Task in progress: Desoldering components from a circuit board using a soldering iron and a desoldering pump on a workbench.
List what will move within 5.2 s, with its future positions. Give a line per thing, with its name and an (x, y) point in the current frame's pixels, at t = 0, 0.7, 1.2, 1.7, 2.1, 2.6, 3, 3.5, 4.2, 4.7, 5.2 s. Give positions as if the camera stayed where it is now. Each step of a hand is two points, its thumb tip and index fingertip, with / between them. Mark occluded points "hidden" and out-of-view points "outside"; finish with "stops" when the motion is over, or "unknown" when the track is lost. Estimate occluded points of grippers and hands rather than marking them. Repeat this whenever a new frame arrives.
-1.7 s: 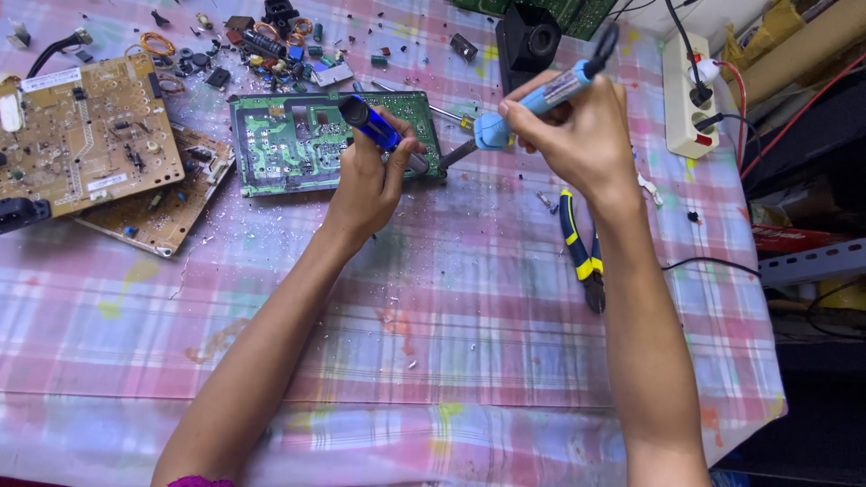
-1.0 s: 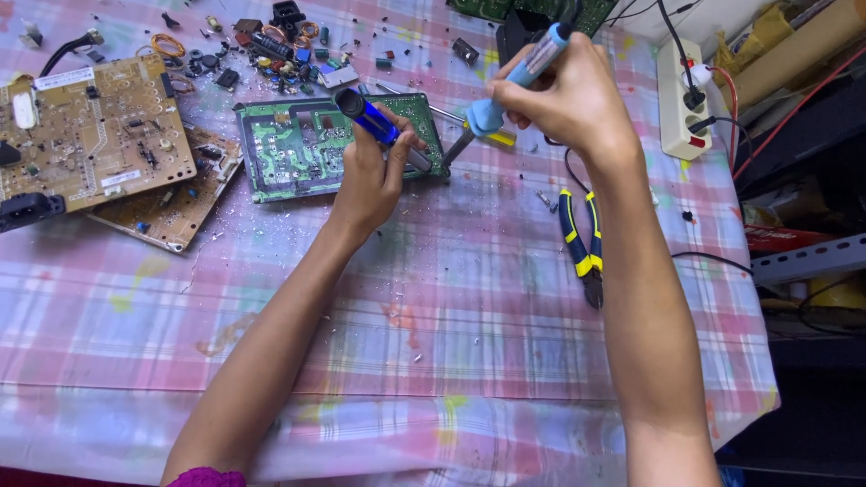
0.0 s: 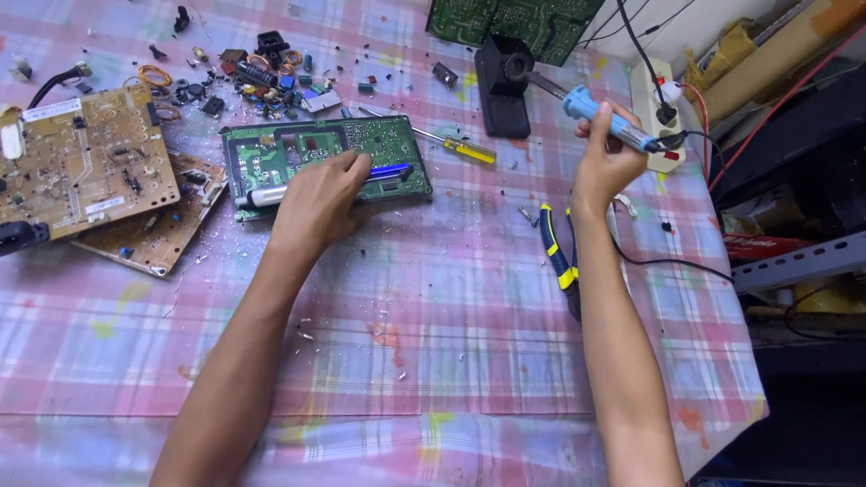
light blue soldering iron: (590, 110) (538, 111) stops
blue and silver desoldering pump: (329, 184) (308, 160) (298, 159) (278, 156) (278, 162) (283, 164) (288, 166) (302, 167) (305, 167) (305, 166) (312, 174)
green circuit board: (327, 164) (328, 140) (318, 139) (302, 137) (304, 139) (306, 125) (312, 114) (327, 150) (329, 148) (327, 152) (332, 155)
yellow-handled screwdriver: (447, 143) (447, 143) (446, 144) (505, 198) (510, 191) (498, 198) (488, 208) (486, 206) (486, 220) (424, 281) (405, 289)
left hand: (357, 217)/(358, 178) (342, 149)/(341, 155) (326, 142)/(328, 159) (303, 135)/(310, 147) (312, 140)/(319, 157) (318, 147)/(326, 170) (333, 150)/(337, 172) (355, 138)/(346, 163) (355, 138)/(353, 155) (351, 131)/(351, 150) (338, 159)/(352, 170)
right hand: (604, 105)/(605, 102) (519, 142)/(534, 137) (462, 162)/(465, 147) (509, 213)/(505, 190) (516, 197)/(505, 183) (503, 205)/(493, 195) (496, 218)/(486, 204) (499, 215)/(487, 201) (488, 233)/(486, 211) (425, 299)/(427, 281) (412, 312)/(403, 287)

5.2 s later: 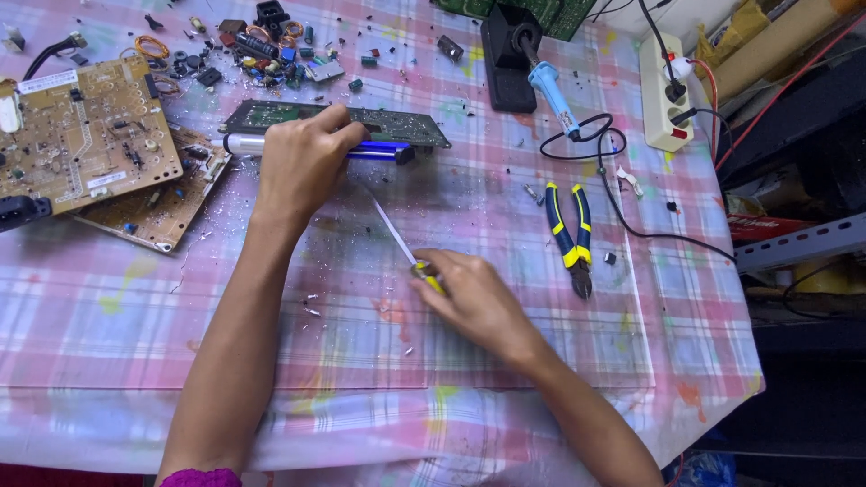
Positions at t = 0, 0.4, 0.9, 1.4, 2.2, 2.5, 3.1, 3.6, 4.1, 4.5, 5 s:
blue and silver desoldering pump: (315, 147) (318, 162) (317, 164) (326, 166) (321, 143) stops
yellow-handled screwdriver: (414, 262) (506, 276) (510, 214) (506, 214) (476, 235) (391, 264) (415, 244) (406, 224) (421, 210) (428, 217) (495, 207)
left hand: (342, 132)/(356, 143) (339, 180)/(353, 156) (343, 188)/(353, 155) (343, 186)/(358, 153) (353, 126)/(358, 132) (357, 129)/(356, 134) (366, 115)/(360, 131) (361, 115)/(359, 131) (360, 113)/(360, 129) (357, 113)/(357, 132) (356, 124)/(359, 130)
right hand: (418, 287)/(409, 262) (522, 286)/(505, 271) (511, 226)/(504, 204) (509, 226)/(501, 205) (481, 246)/(477, 236) (399, 278)/(397, 263) (418, 253)/(405, 234) (424, 235)/(404, 221) (436, 221)/(419, 206) (440, 228)/(426, 210) (496, 217)/(491, 202)

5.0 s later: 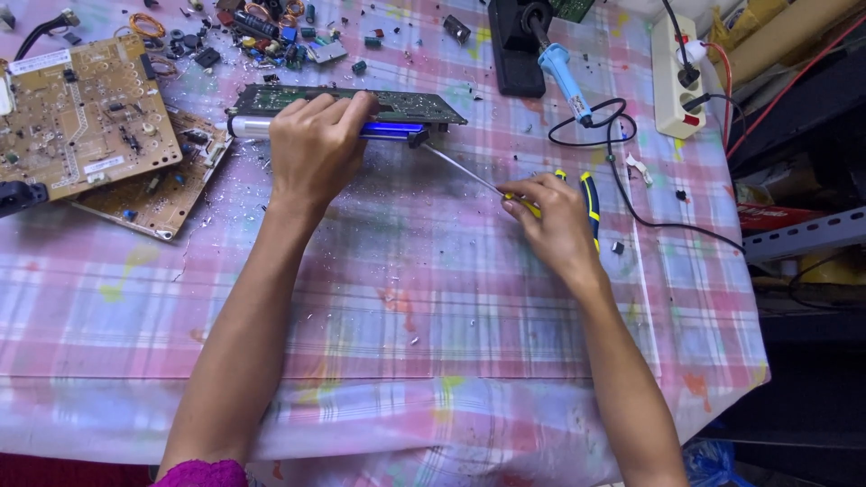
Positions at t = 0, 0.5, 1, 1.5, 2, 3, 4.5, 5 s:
light blue soldering iron: (558, 66) (558, 66) (558, 66) (558, 66) (558, 66) (583, 92) (530, 130) (532, 136)
blue and silver desoldering pump: (326, 130) (326, 131) (324, 131) (334, 149) (338, 142) (356, 107) (369, 110) (371, 89)
green circuit board: (346, 106) (346, 107) (344, 109) (352, 124) (350, 129) (353, 135) stops
yellow-handled screwdriver: (503, 195) (477, 178) (495, 180) (511, 185) (498, 193) stops
left hand: (361, 107)/(364, 114) (364, 109)/(363, 118) (356, 115)/(361, 121) (355, 167)/(370, 140) (379, 162)/(375, 137) (385, 102)/(369, 87) (402, 116)/(386, 101) (395, 84)/(386, 77)
right hand: (503, 205)/(498, 189) (467, 179)/(460, 169) (494, 188)/(489, 179) (511, 192)/(506, 179) (501, 181)/(508, 162) (609, 96)/(605, 93) (549, 115)/(545, 123) (552, 120)/(547, 132)

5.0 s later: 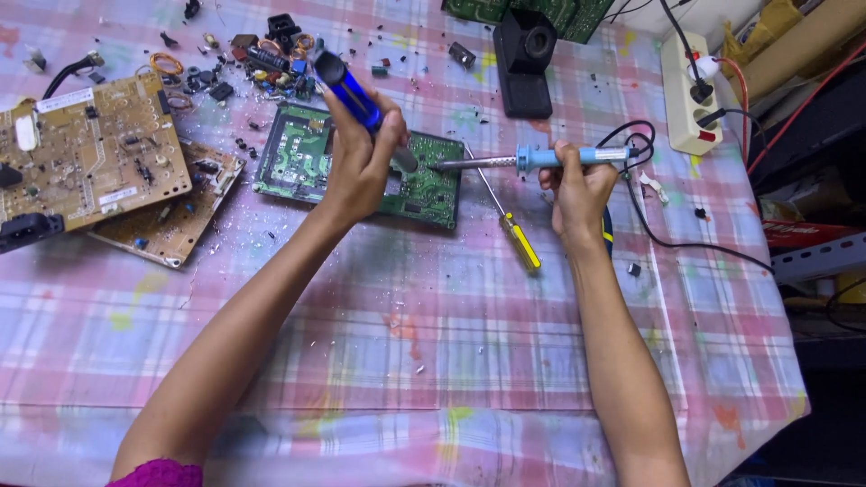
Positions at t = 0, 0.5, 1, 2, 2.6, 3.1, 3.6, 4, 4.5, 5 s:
light blue soldering iron: (539, 158) (534, 167) (521, 198) (525, 196) (515, 206) (525, 197) (527, 197) (520, 195) (520, 197) (525, 190)
blue and silver desoldering pump: (371, 118) (368, 136) (364, 131) (301, 132) (282, 117) (289, 120) (358, 141) (359, 141) (363, 144) (367, 143)
left hand: (395, 112)/(385, 106) (391, 133)/(380, 121) (389, 129)/(376, 115) (322, 142)/(316, 147) (293, 112)/(251, 106) (321, 114)/(282, 91) (377, 137)/(367, 117) (380, 138)/(370, 120) (384, 141)/(374, 125) (396, 148)/(379, 121)
right hand: (559, 142)/(554, 154) (554, 147)/(553, 158) (532, 198)/(538, 200) (545, 188)/(547, 199) (529, 203)/(529, 208) (547, 189)/(543, 193) (547, 187)/(542, 191) (544, 188)/(536, 190) (539, 184)/(535, 194) (544, 177)/(544, 190)

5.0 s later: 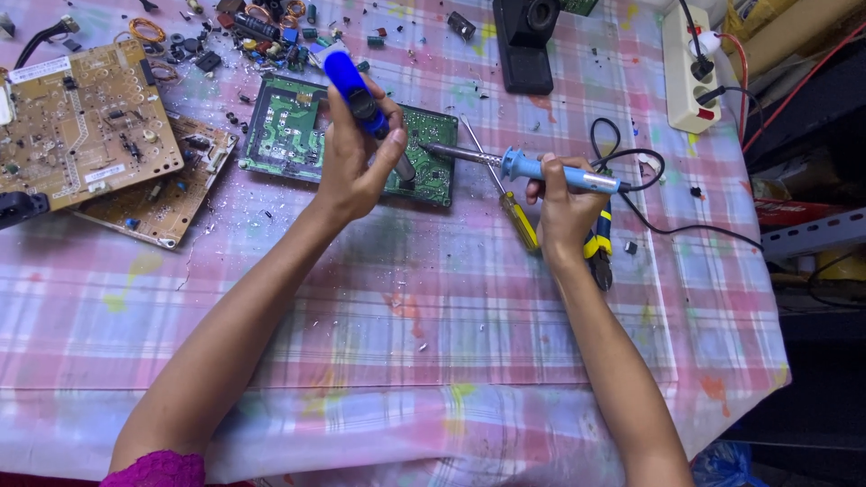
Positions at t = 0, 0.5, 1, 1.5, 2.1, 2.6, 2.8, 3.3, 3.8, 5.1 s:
light blue soldering iron: (528, 168) (525, 168) (528, 166) (522, 165) (499, 173) (516, 171) (520, 166) (521, 166) (504, 176) (533, 161)
blue and silver desoldering pump: (371, 119) (367, 95) (371, 103) (379, 110) stops
left hand: (400, 125)/(383, 95) (396, 102)/(369, 66) (398, 109)/(373, 78) (408, 123)/(388, 87) (405, 118)/(386, 90) (400, 113)/(380, 87) (400, 113)/(380, 87) (396, 111)/(376, 85) stops
right hand: (547, 154)/(547, 168) (543, 160)/(543, 162) (548, 157)/(545, 163) (544, 159)/(541, 162) (501, 175)/(502, 176) (534, 166)/(527, 166) (543, 160)/(534, 161) (543, 158)/(533, 161) (506, 179)/(507, 182) (554, 156)/(547, 153)

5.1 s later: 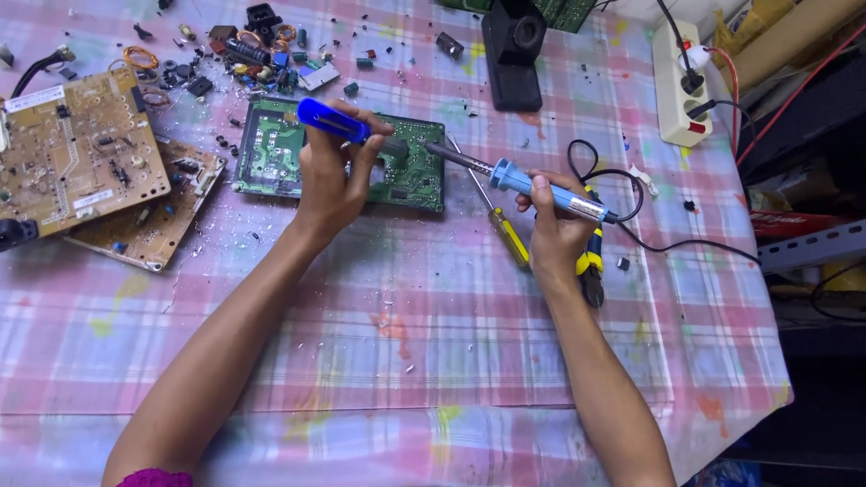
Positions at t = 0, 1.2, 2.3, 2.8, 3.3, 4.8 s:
blue and silver desoldering pump: (357, 131) (339, 123) (327, 117) (286, 111) (276, 121) (277, 114)
left hand: (373, 133)/(355, 115) (358, 122)/(335, 103) (349, 114)/(325, 94) (216, 73)/(284, 98) (203, 76)/(270, 100) (217, 72)/(275, 117)

